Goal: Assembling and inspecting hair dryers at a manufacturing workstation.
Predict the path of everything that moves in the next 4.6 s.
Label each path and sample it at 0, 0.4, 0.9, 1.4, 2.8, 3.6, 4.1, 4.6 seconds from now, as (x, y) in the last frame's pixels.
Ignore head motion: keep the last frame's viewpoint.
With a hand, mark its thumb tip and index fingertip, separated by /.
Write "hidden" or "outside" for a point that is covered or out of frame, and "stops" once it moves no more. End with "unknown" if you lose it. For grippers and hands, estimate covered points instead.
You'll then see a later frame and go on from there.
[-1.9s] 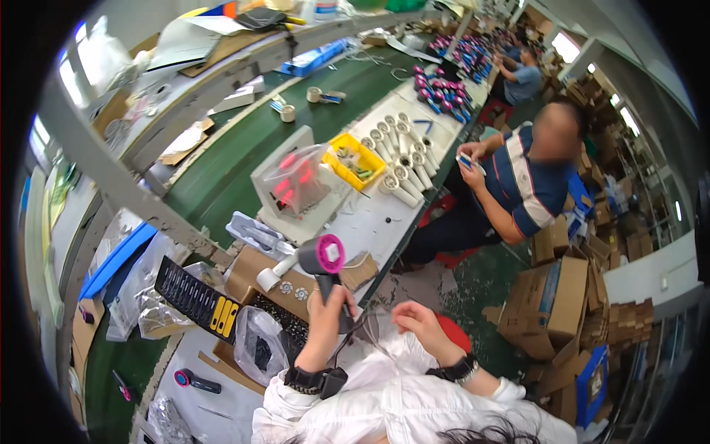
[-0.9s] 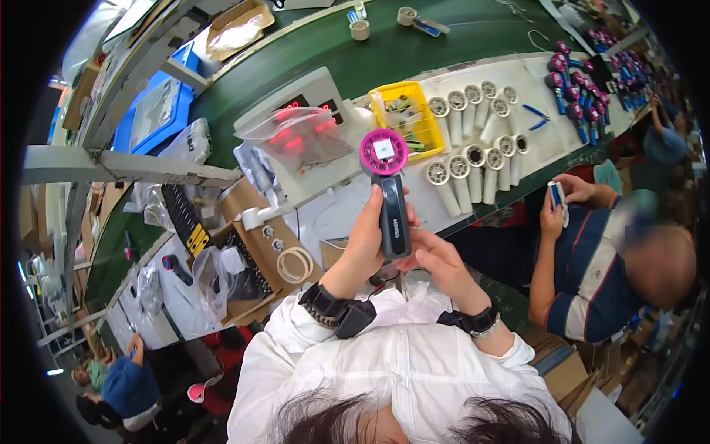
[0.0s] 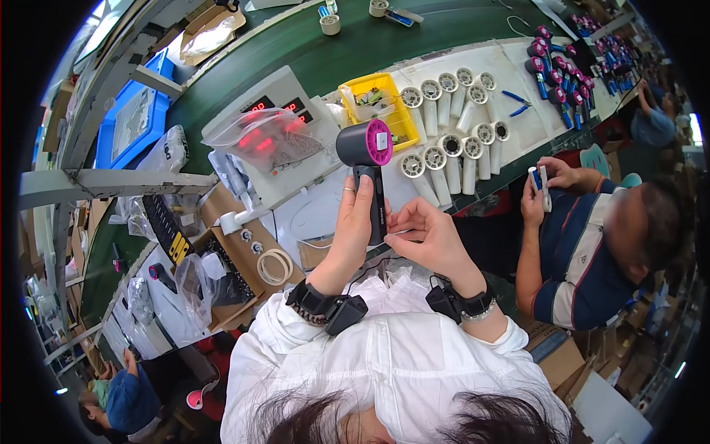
dark gray hair dryer with magenta ring: (367, 169) (368, 169) (374, 173) (379, 192) (384, 230) stops
left hand: (364, 175)/(372, 180) (367, 177)/(373, 180) (371, 179)/(377, 182) (377, 198)/(383, 206) (385, 227)/(390, 240) (388, 228)/(392, 238) (385, 232)/(391, 243) (382, 230)/(385, 240)
right hand: (391, 242)/(402, 225) (389, 243)/(402, 225) (391, 245)/(402, 228) (390, 257)/(402, 240) (389, 275)/(400, 275) (388, 276)/(398, 273) (385, 281)/(395, 278) (384, 283)/(395, 277)

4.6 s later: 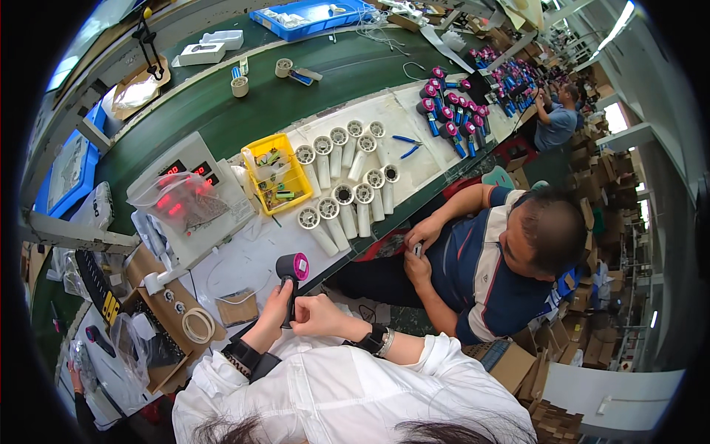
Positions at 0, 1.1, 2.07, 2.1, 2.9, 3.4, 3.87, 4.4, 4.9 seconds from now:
dark gray hair dryer with magenta ring: (291, 280) (241, 255) (245, 248) (251, 243) (260, 248) (245, 243) (250, 241) (267, 246) (270, 246)
left hand: (287, 279)/(292, 288) (232, 255)/(273, 249) (261, 268)/(256, 248) (260, 268)/(254, 248) (247, 255)/(254, 246) (248, 252)/(257, 250) (260, 252)/(266, 249) (273, 253)/(278, 251) (272, 253)/(279, 249)
right hand: (295, 326)/(305, 320) (302, 271)/(294, 257) (288, 282)/(292, 259) (287, 282)/(290, 260) (274, 297)/(267, 248) (276, 304)/(266, 249) (280, 301)/(268, 247) (284, 302)/(274, 245) (277, 301)/(271, 245)

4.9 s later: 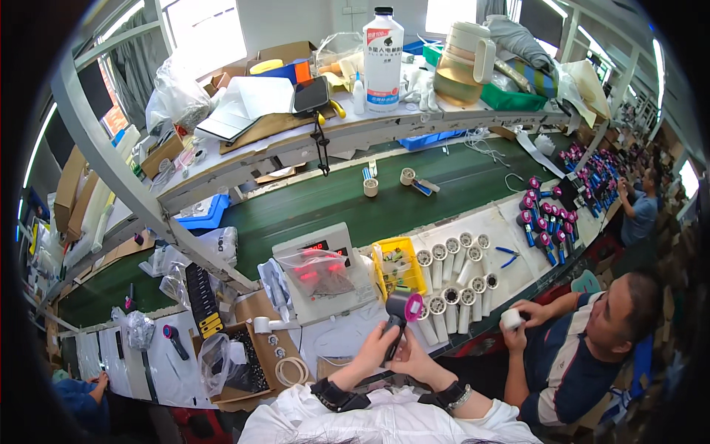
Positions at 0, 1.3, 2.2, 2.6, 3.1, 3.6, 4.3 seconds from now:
dark gray hair dryer with magenta ring: (399, 319) (435, 310) (482, 310) (514, 310) stops
left hand: (394, 326)/(398, 325) (424, 309)/(432, 323) (480, 303)/(486, 312) (450, 315)/(455, 320) (415, 336)/(419, 339) (425, 357)/(427, 354) (500, 348)/(508, 338)
right hand: (386, 363)/(393, 321) (453, 358)/(463, 356) (469, 403)/(469, 400) (475, 385)/(475, 382) (517, 360)/(514, 355) (523, 356)/(520, 351) (505, 358)/(511, 346)

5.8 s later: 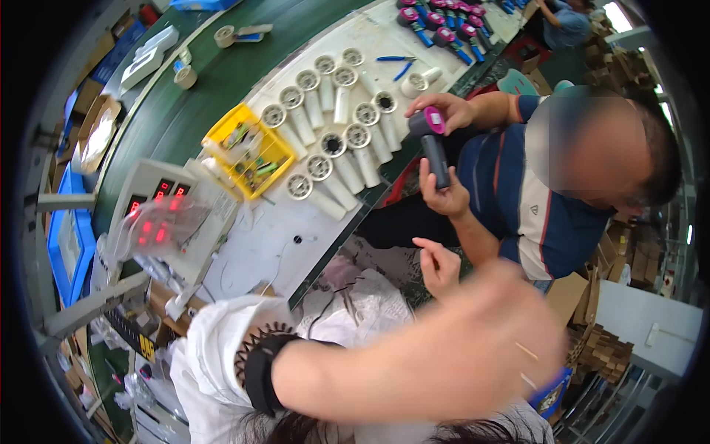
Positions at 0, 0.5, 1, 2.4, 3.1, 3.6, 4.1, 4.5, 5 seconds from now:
left hand: (488, 343)/(514, 322) (550, 432)/(599, 413) (459, 418)/(532, 430) (317, 307)/(325, 282) (342, 339)/(366, 306) (307, 292)/(309, 272) (317, 292)/(314, 268) stops
right hand: (421, 247)/(417, 237) (415, 246)/(407, 237) (436, 224)/(439, 207) (374, 269)/(363, 256) (300, 305)/(274, 269) (362, 264)/(353, 253) (372, 259)/(362, 249) (367, 257)/(358, 250) (379, 248)/(371, 239)

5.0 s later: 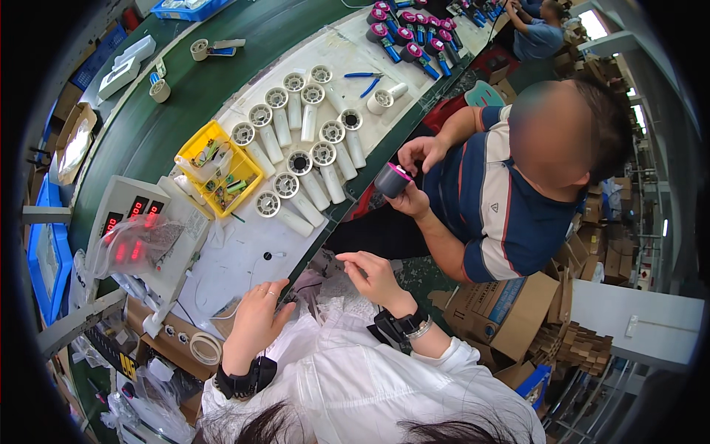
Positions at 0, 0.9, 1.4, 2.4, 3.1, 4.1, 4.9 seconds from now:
right hand: (350, 263)/(342, 255) (395, 219)/(414, 195) (386, 229)/(408, 201) (516, 252)/(475, 243) (396, 145)/(388, 140) (407, 225)/(413, 228) (448, 368)/(462, 364)

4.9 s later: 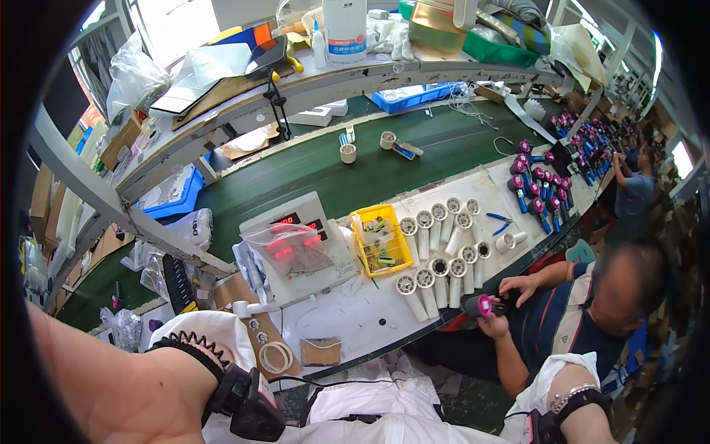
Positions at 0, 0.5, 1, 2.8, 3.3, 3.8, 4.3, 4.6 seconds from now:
dark gray hair dryer with magenta ring: (487, 306) (487, 306) (487, 306) (487, 306) (437, 303) (436, 304) (440, 303) hidden
right hand: (527, 372)/(536, 370) (540, 417)/(549, 407) (576, 417)/(579, 404) (466, 307)/(462, 299) (448, 312)/(449, 299) (444, 317)/(447, 302) (447, 318)/(453, 300) (449, 319)/(454, 299)

